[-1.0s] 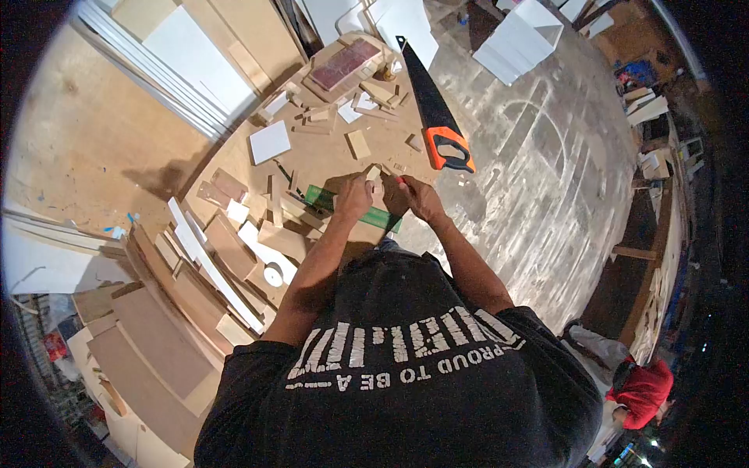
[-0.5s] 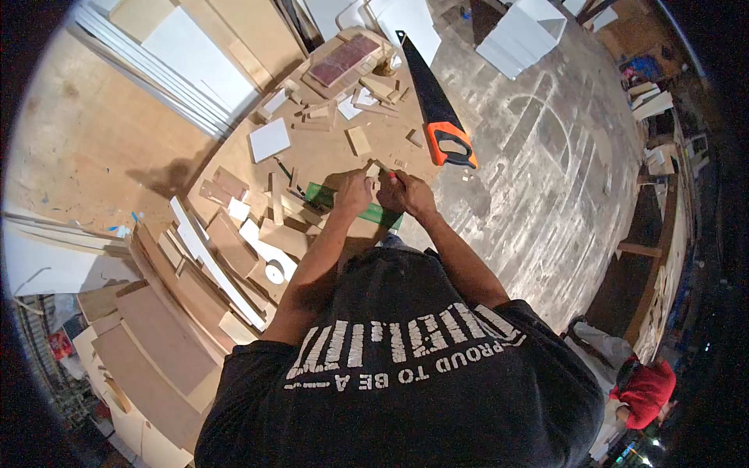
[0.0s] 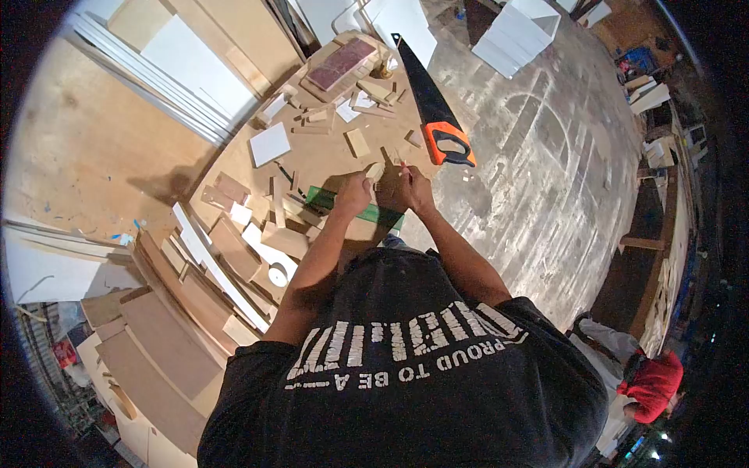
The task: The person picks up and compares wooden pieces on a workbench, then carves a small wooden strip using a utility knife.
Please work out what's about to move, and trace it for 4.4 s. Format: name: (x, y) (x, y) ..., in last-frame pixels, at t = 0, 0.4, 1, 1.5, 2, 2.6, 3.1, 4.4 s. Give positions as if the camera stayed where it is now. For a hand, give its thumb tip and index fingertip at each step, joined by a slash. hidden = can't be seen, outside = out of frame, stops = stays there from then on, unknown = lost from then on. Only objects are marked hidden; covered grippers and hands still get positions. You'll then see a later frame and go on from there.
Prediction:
small light wooden strip: (374, 173) (371, 174) (370, 171) (368, 178) (364, 190) (360, 179) (362, 178) (349, 201)
red utility knife: (405, 171) (391, 185) (408, 175) (390, 185) (382, 187) (399, 157) (409, 150) (409, 150)
left hand: (368, 180)/(365, 178) (365, 177)/(367, 174) (368, 183)/(371, 178) (369, 178)/(371, 175) (363, 179)/(367, 182) (362, 194)/(353, 179) (361, 193)/(356, 179) (333, 216)/(327, 202)
right hand: (400, 170)/(403, 172) (391, 189)/(393, 185) (408, 173)/(407, 174) (391, 186)/(390, 182) (385, 189)/(385, 181) (404, 169)/(406, 154) (380, 174)/(376, 156) (380, 191)/(373, 188)

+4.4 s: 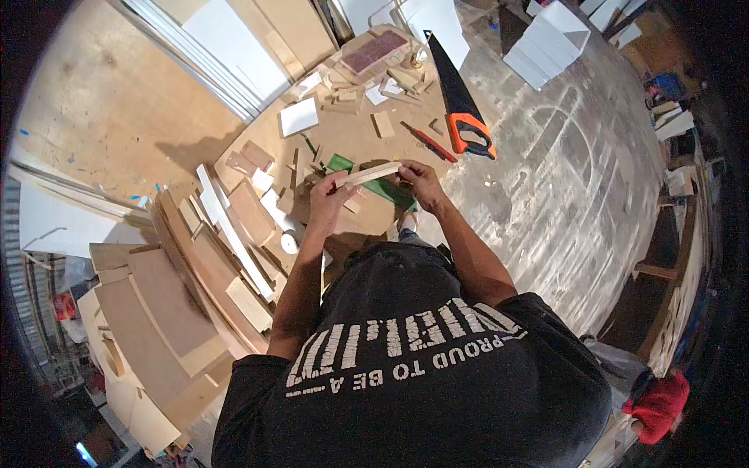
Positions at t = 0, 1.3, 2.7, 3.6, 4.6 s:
small light wooden strip: (369, 174) (367, 152) (371, 146) (375, 141) (364, 149)
black pen: (310, 145) (310, 145) hidden (409, 135) (402, 177)
left hand: (351, 186)/(348, 173) (361, 191)/(363, 181) (381, 163)/(373, 156) (372, 154)/(370, 153) (354, 182)/(345, 178)
right hand: (400, 168)/(393, 166) (388, 137)/(388, 135) (401, 144)/(396, 139) (396, 134)/(394, 133) (391, 178)/(391, 155)

